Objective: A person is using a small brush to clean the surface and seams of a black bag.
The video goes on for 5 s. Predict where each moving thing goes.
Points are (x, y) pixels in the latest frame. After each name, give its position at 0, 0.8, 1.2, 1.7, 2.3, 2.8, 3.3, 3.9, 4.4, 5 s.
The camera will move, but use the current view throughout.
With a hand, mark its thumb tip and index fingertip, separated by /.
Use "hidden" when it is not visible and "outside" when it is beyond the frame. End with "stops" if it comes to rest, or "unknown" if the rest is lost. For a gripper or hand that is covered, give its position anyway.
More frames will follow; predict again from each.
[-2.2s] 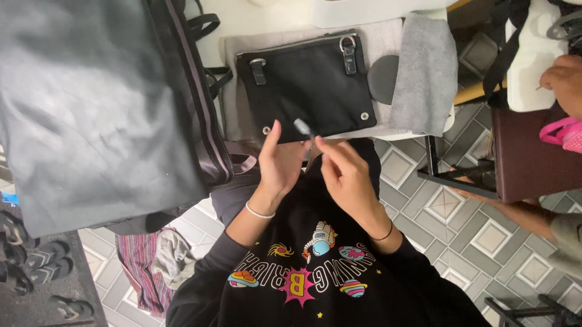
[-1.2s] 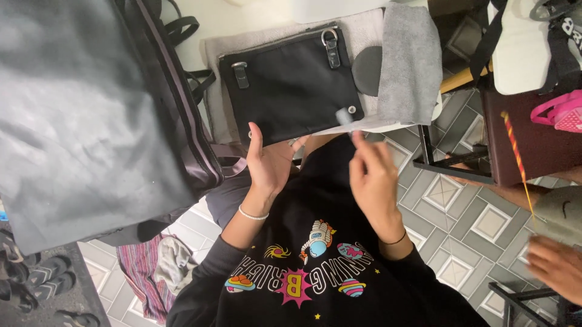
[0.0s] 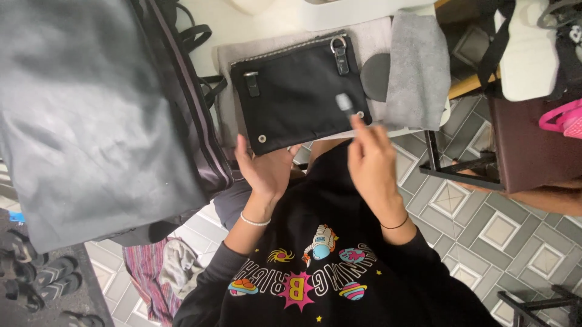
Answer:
small black zippered pouch: (301, 92) (301, 90) (299, 90) (300, 92) (299, 93) (297, 94) (294, 96) (293, 93) (298, 79) (302, 79)
white-bristled toothbrush: (353, 116) (294, 133) (296, 121) (280, 120) (275, 115) (273, 124) (284, 146) (322, 140) (345, 113) (324, 120)
left hand: (235, 133)/(273, 107) (246, 129)/(276, 113) (247, 131)/(272, 114) (243, 133)/(265, 114) (233, 126)/(250, 107) (220, 127)/(243, 106) (216, 126)/(242, 104) (272, 138)/(243, 111) (277, 127)/(246, 95) (279, 127)/(248, 94)
right hand: (355, 139)/(348, 117) (309, 152)/(298, 130) (302, 144)/(289, 125) (293, 139)/(278, 123) (289, 132)/(271, 119) (288, 144)/(268, 136) (302, 159)/(284, 148) (332, 155)/(321, 138) (346, 138)/(342, 116) (333, 143)/(329, 119)

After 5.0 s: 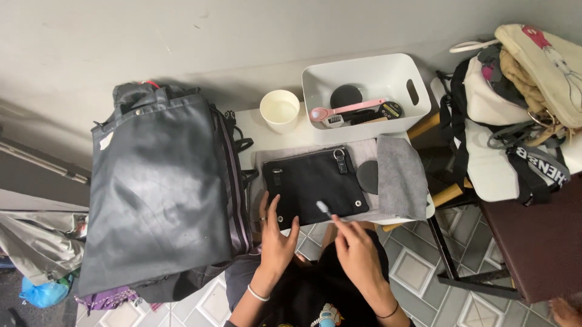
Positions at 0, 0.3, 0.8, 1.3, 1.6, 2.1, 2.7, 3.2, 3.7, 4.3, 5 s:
white-bristled toothbrush: (332, 216) (330, 215) (333, 215) (331, 219) (326, 211) (331, 192) (320, 179) (324, 176) (337, 180) (349, 190) (365, 186)
left hand: (298, 220)/(277, 195) (296, 222)/(279, 198) (294, 223)/(281, 201) (293, 223)/(287, 204) (297, 215)/(284, 193) (305, 211)/(286, 188) (305, 209)/(282, 186) (306, 209)/(282, 186) (307, 209)/(283, 186) (323, 222)/(308, 193) (329, 233)/(321, 200)
right hand: (340, 235)/(335, 215) (339, 235)/(334, 215) (340, 235)/(331, 217) (338, 236)/(330, 219) (336, 226)/(326, 210) (337, 210)/(329, 194) (326, 197)/(317, 181) (329, 192)/(322, 177) (343, 194)/(337, 181) (361, 200)/(350, 188) (370, 191)/(364, 187)

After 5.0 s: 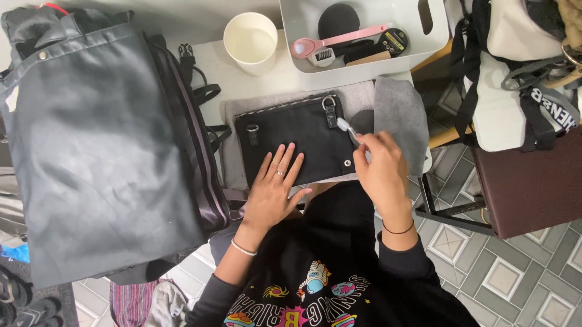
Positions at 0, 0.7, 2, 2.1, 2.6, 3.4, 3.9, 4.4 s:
white-bristled toothbrush: (355, 135) (355, 132) (332, 138) (335, 149) (331, 140) (343, 143) (335, 146) (344, 142)
left hand: (312, 189)/(303, 153) (305, 185)/(303, 152) (297, 185)/(303, 152) stops
right hand: (361, 142)/(354, 136) (362, 141)/(357, 136) (339, 153)/(335, 142) (342, 162)/(337, 151) (336, 160)/(334, 150) (346, 159)/(343, 154) (339, 159)/(336, 154) (348, 158)/(346, 154)

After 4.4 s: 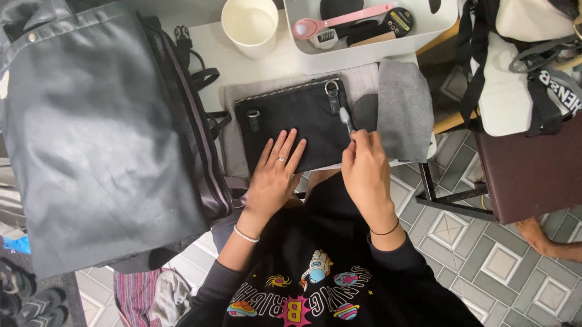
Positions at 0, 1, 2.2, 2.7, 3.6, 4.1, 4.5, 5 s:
small black zippered pouch: (289, 124) (296, 123) (303, 155) (301, 155) (302, 155) (299, 150) (298, 148) (296, 145)
white-bristled toothbrush: (350, 129) (357, 131) (332, 135) (336, 131) (319, 149) (323, 138) (321, 136) (331, 128)
left hand: (300, 172)/(306, 139) (314, 125)/(293, 87) (284, 132)/(281, 126) (290, 136)/(290, 133) (292, 136)/(292, 131) (290, 137)/(292, 130) (285, 135)/(288, 124) (273, 134)/(274, 117)
right hand: (354, 145)/(351, 141) (359, 144)/(358, 134) (339, 149)/(333, 137) (345, 149)/(338, 136) (329, 161)/(319, 145) (332, 160)/(323, 146) (332, 155)/(322, 142) (340, 146)/(330, 137)

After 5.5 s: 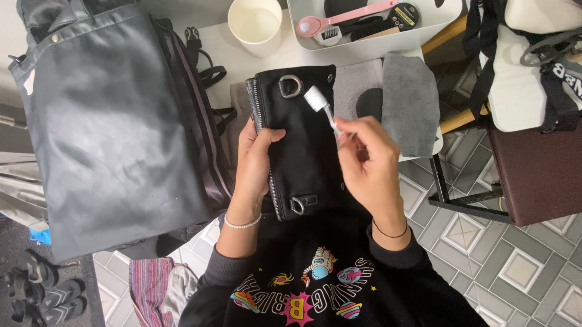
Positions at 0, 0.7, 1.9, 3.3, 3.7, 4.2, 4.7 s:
small black zippered pouch: (296, 141) (295, 137) (296, 127) (283, 110) (284, 114) (313, 95) (297, 85)
white-bristled toothbrush: (331, 119) (327, 127) (300, 117) (307, 129) (346, 104) (390, 77) (337, 134)
left hand: (276, 131)/(279, 116) (279, 127)/(281, 112) (284, 136)/(282, 103) (269, 124)/(255, 82) (257, 123)/(255, 85) (234, 143)/(273, 111) (280, 131)/(265, 89)
right hand: (343, 132)/(332, 123) (338, 143)/(328, 135) (315, 141)/(301, 123) (326, 143)/(315, 132) (350, 123)/(345, 108) (364, 95)/(367, 84) (345, 144)/(338, 128)

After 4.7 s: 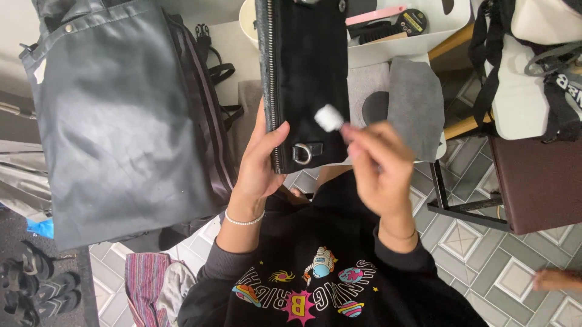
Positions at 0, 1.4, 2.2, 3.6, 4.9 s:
small black zippered pouch: (307, 80) (281, 84) (282, 82) (271, 79) (295, 106)
white-bristled toothbrush: (346, 130) (317, 158) (332, 157) (356, 145) (324, 134)
left hand: (288, 125)/(274, 83) (296, 114)/(254, 79) (288, 118)/(252, 83) (263, 133)/(260, 96) (271, 124)/(280, 105)
right hand: (353, 139)/(347, 123) (324, 171)/(321, 145) (337, 176)/(333, 150) (358, 159)/(354, 145) (337, 139)/(332, 131)

